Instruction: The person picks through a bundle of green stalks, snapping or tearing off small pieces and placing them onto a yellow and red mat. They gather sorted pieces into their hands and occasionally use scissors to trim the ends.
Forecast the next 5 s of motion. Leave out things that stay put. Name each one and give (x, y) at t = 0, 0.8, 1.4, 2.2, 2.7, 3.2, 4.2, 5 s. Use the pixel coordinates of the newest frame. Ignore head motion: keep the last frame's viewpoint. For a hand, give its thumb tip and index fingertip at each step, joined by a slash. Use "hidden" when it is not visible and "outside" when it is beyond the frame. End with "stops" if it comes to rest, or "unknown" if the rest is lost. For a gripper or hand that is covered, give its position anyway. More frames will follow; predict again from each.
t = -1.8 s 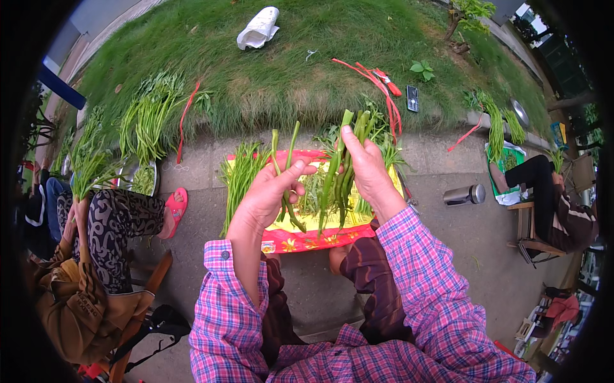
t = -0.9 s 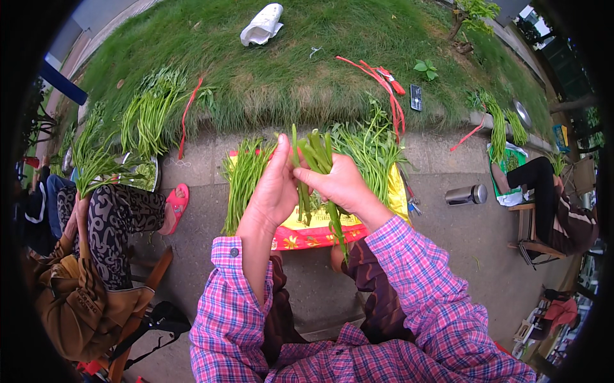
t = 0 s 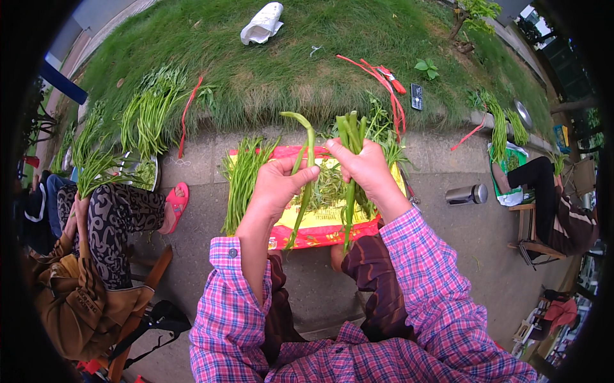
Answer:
bunch of trimmed green stalks: (352, 163) (339, 183) (331, 196) (328, 194) (336, 181) (361, 173) (375, 150) (338, 169)
curved green stalk: (311, 172) (292, 177) (281, 187) (276, 179) (281, 167) (269, 163) (350, 149) hidden
straight green stalk: (297, 165) (273, 196) (269, 191) (265, 189) (269, 187) (260, 151) (317, 169) (281, 165)
left hand: (318, 169)/(315, 167) (282, 150)/(293, 152) (270, 147)/(285, 149) (261, 145)/(275, 145) (259, 145)/(269, 143) (267, 146)/(276, 144) (318, 182)/(316, 171) (273, 154)/(285, 147)
right hand: (330, 144)/(333, 150) (310, 177)/(317, 182) (304, 203)/(304, 200) (303, 197)/(303, 194) (315, 176)/(317, 176) (341, 153)/(344, 153) (371, 119)/(356, 125) (319, 145)/(317, 157)

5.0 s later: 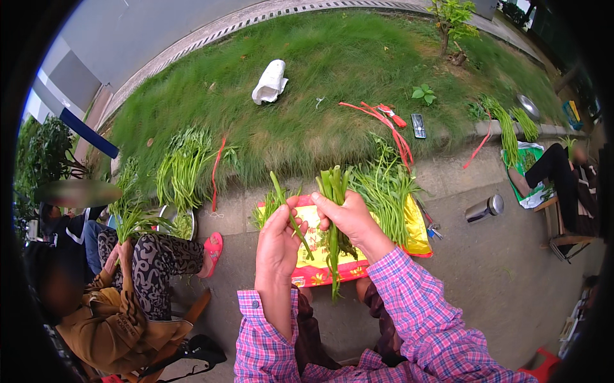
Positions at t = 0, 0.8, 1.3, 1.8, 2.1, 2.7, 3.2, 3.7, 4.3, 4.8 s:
bunch of trimmed green stalks: (335, 213) (317, 223) (321, 228) (323, 227) (329, 214) (334, 212) (334, 215) (340, 214) (344, 202) (338, 199)
straight green stalk: (291, 214) (275, 207) (270, 210) (264, 207) (301, 207) hidden hidden (279, 198) (320, 194) hidden
left hand: (282, 207)/(293, 200) (266, 203)/(271, 193) (258, 202)/(261, 193) (253, 203)/(252, 197) (302, 214)/(301, 189) (307, 215)/(306, 204) (308, 207)/(307, 203) (251, 198)/(249, 192) (289, 205)/(289, 199) (325, 201)/(361, 217)
right hand: (316, 195)/(318, 205) (296, 209)/(298, 215) (295, 220)/(302, 226) (300, 225)/(303, 223) (314, 214)/(321, 212) (316, 212)/(319, 208) (316, 201)/(316, 202) (321, 193)/(325, 197) (353, 162)/(343, 168) (334, 173)/(332, 182)

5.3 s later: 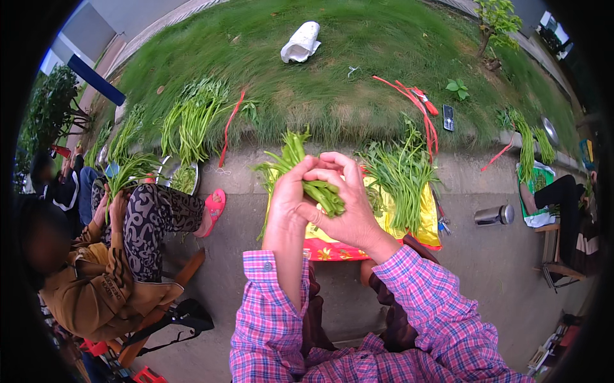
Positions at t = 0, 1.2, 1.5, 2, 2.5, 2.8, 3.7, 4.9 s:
key ring with small folding blade: (443, 224) (443, 224) (443, 224) (443, 224) (443, 224) (443, 224) (439, 208) (369, 212)
left hand: (310, 157)/(323, 159) (285, 225)/(264, 206) (285, 222)/(264, 201) (328, 271)/(337, 250) (329, 268)/(335, 250) (330, 264)/(334, 249) (330, 263)/(334, 249) (372, 215)/(375, 211)
right hand: (299, 211)/(314, 174) (378, 231)/(378, 232) (382, 214)/(384, 208) (412, 216)/(413, 211) (402, 219)/(419, 210) (413, 219)/(417, 216) (432, 209)/(434, 212) (370, 222)/(369, 218)

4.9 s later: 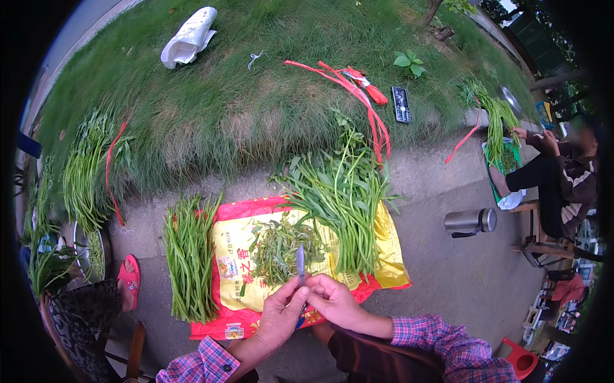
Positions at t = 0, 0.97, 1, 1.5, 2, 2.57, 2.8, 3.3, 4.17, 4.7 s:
key ring with small folding blade: (302, 276) (279, 292) (279, 291) (279, 274) (282, 268) (294, 283) (313, 281) (425, 235) (406, 234) (406, 234)
left hand: (305, 290)/(309, 276) (278, 299)/(274, 295) (277, 298)/(274, 294) (279, 279)/(279, 272) (282, 270)/(287, 267) (285, 273)/(289, 258) (315, 326)/(333, 311) (301, 329)/(305, 319) (289, 317)/(290, 308) (264, 313)/(265, 305)
right hand: (306, 294)/(303, 288) (292, 292)/(294, 287) (291, 291)/(293, 286) (290, 279)/(284, 267) (279, 298)/(279, 273) (309, 265)/(282, 276) (316, 262)/(299, 269) (415, 229)/(420, 230) (409, 135)/(414, 136) (404, 124)/(417, 124)

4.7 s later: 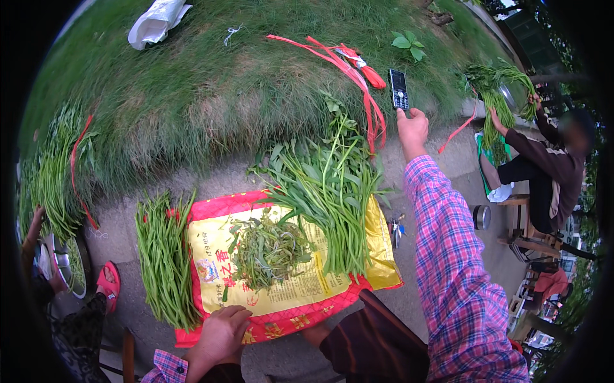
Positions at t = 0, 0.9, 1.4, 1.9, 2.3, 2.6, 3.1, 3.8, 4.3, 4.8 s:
black keypad mobile phone: (399, 91) (399, 117) (416, 267) hidden hidden hidden hidden hidden hidden hidden
left hand: (249, 325)/(250, 316) (249, 321)/(250, 311) (260, 335)/(261, 327) (267, 334)/(268, 326) (269, 337)/(269, 329) (255, 331)/(254, 323) (251, 328)/(249, 318) (310, 294)/(310, 287) (332, 274)/(330, 267) (345, 269)/(343, 258)
right hand: (399, 110)/(413, 111) (403, 125)/(403, 135) (411, 280)/(416, 277) (371, 284)/(382, 276) (369, 281)/(377, 270) (416, 265)/(420, 258) (348, 218)/(346, 214) (347, 248)/(370, 229) (366, 242)/(365, 233) (361, 234)/(359, 236)

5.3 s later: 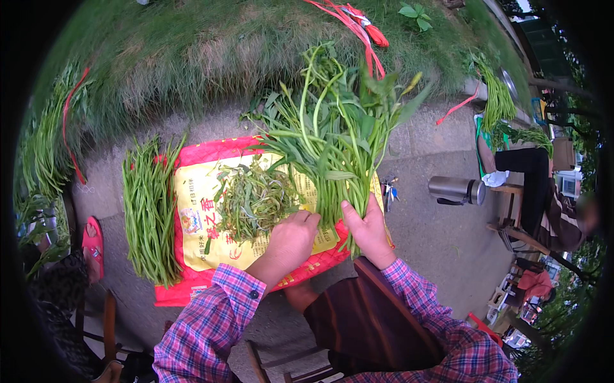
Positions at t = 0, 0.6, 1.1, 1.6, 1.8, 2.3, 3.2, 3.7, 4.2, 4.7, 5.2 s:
bunch of leafy green stalks: (353, 163) (295, 191) (113, 237) outside outside (142, 361) (132, 329) (134, 362) (124, 354) (102, 347) (94, 334)
left hand: (313, 234)/(316, 217) (360, 258)/(399, 221) (211, 342)/(164, 293) unknown
right hand: (345, 205)/(348, 194) (334, 269)/(325, 232) (574, 291)/(379, 350) unknown

